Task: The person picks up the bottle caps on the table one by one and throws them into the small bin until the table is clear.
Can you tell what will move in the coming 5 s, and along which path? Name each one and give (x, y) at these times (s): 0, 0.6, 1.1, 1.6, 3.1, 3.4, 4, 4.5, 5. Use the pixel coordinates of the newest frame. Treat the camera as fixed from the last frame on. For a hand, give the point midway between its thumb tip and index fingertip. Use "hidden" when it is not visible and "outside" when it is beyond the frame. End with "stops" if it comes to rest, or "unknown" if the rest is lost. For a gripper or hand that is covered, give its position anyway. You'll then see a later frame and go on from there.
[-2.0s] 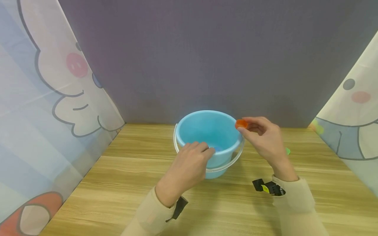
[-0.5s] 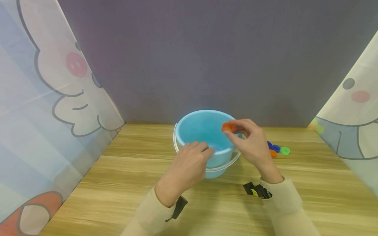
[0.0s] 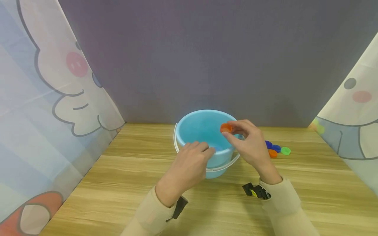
right hand: (226, 130) (227, 130) (228, 130) (229, 129) (256, 127) (260, 130) (263, 139) (268, 142) (273, 147)

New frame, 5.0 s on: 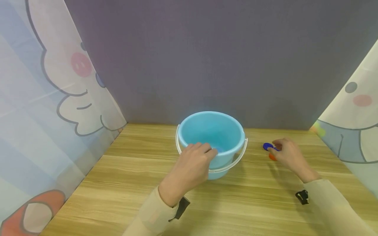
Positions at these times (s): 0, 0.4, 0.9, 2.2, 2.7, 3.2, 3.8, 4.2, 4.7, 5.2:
orange bottle cap: (272, 157) (272, 157) (272, 157) (273, 154) (273, 154) (273, 151) (267, 148) (262, 146) (258, 145) (253, 143)
right hand: (274, 148) (277, 152) (278, 155) (278, 164) (277, 161) (276, 158) (270, 152) (264, 150) (259, 148) (255, 145)

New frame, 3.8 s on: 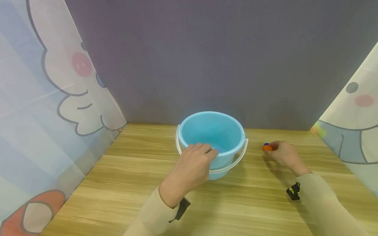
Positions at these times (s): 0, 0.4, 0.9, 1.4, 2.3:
orange bottle cap: (268, 148) (263, 147) (258, 146) (254, 143) hidden
right hand: (270, 152) (265, 150) (259, 148) (255, 145) unknown

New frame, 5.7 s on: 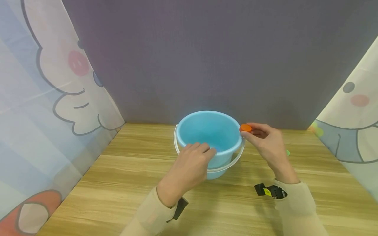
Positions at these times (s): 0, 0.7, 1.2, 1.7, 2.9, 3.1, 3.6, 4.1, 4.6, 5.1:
orange bottle cap: (246, 128) (243, 128) (240, 128) (237, 128) (230, 130) (228, 135) hidden hidden hidden hidden
right hand: (247, 130) (245, 129) (242, 130) (238, 130) (232, 132) (233, 132) (234, 132) (233, 132) (237, 130) (243, 130)

